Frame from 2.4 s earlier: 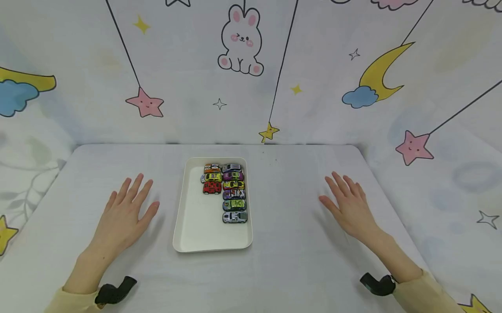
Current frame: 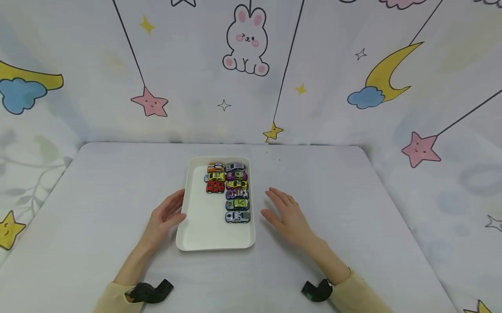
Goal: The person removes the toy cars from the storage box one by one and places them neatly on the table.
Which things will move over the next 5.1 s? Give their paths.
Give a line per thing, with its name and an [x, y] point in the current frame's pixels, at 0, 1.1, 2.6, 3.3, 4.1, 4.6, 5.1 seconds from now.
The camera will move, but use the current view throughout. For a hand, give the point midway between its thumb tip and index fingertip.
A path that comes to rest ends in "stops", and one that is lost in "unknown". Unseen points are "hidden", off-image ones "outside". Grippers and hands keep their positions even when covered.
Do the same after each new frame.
white and silver toy car: [238, 217] [238, 217] [237, 208] [270, 188] [269, 185] [269, 177] [269, 176]
right hand: [266, 203] [237, 216] [242, 211] [272, 190] [272, 186] [272, 178] [274, 175]

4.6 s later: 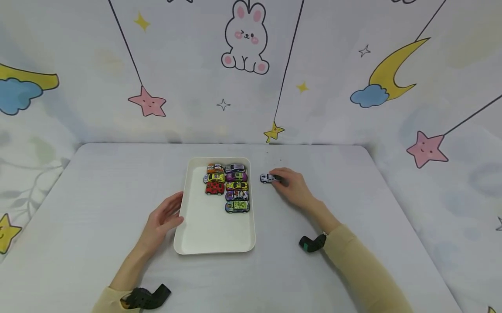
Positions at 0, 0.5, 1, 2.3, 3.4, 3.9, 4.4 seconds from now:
green and blue toy car: [238, 206] [238, 206] [238, 206] [234, 214] [231, 210] [236, 198] [259, 185]
right hand: [273, 179] [275, 176] [261, 182] [233, 216] [231, 212] [240, 198] [263, 184]

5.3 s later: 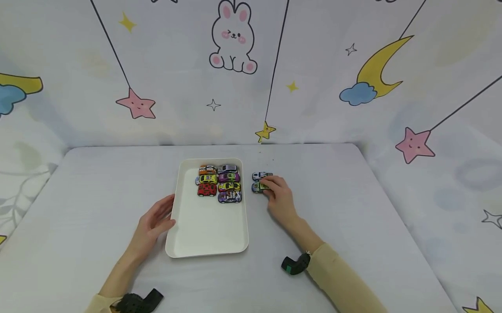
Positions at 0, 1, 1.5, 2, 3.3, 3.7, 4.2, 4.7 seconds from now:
purple and white toy car: [230, 197] [230, 197] [230, 197] [230, 197] [229, 201] [227, 203] [225, 207] [226, 199]
right hand: [264, 186] [267, 184] [261, 185] [247, 194] [231, 202] [229, 205] [227, 207] [230, 201]

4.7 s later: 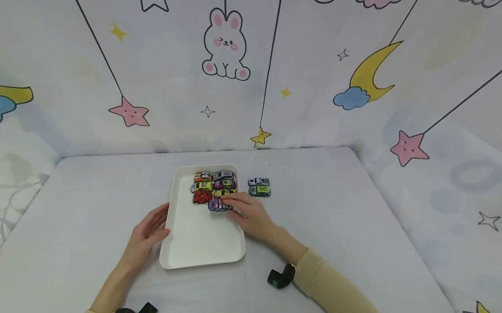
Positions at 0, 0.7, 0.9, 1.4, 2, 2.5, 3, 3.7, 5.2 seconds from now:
purple and white toy car: [220, 205] [243, 196] [249, 195] [260, 196] [260, 200] stops
right hand: [225, 208] [248, 198] [255, 197] [266, 198] [265, 201] [266, 200] [267, 200] [256, 202] [224, 199]

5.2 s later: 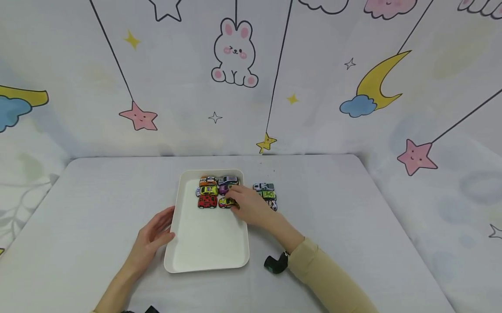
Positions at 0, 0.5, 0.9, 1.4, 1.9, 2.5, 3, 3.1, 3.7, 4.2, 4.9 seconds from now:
yellow and black toy car: [228, 202] [228, 203] [229, 195] [238, 193] [264, 188] [287, 185] stops
right hand: [229, 204] [228, 205] [230, 198] [240, 195] [268, 189] [290, 186] [287, 188] [287, 188] [288, 187] [290, 185] [246, 197]

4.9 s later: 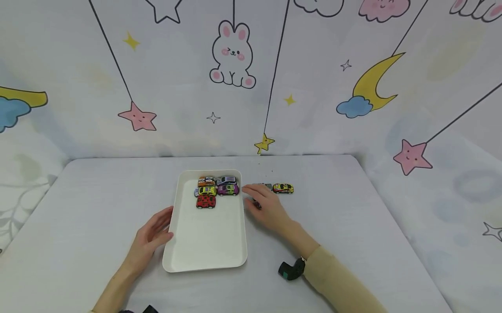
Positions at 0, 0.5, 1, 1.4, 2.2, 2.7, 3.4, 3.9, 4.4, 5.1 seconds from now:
purple and green toy car: [228, 189] [228, 189] [225, 190] [225, 192] [224, 194] [230, 187] [251, 193] [262, 192] [282, 194] [282, 195]
right hand: [244, 197] [228, 196] [226, 192] [227, 193] [226, 194] [233, 188] [256, 192] [269, 193] [288, 193] [287, 195]

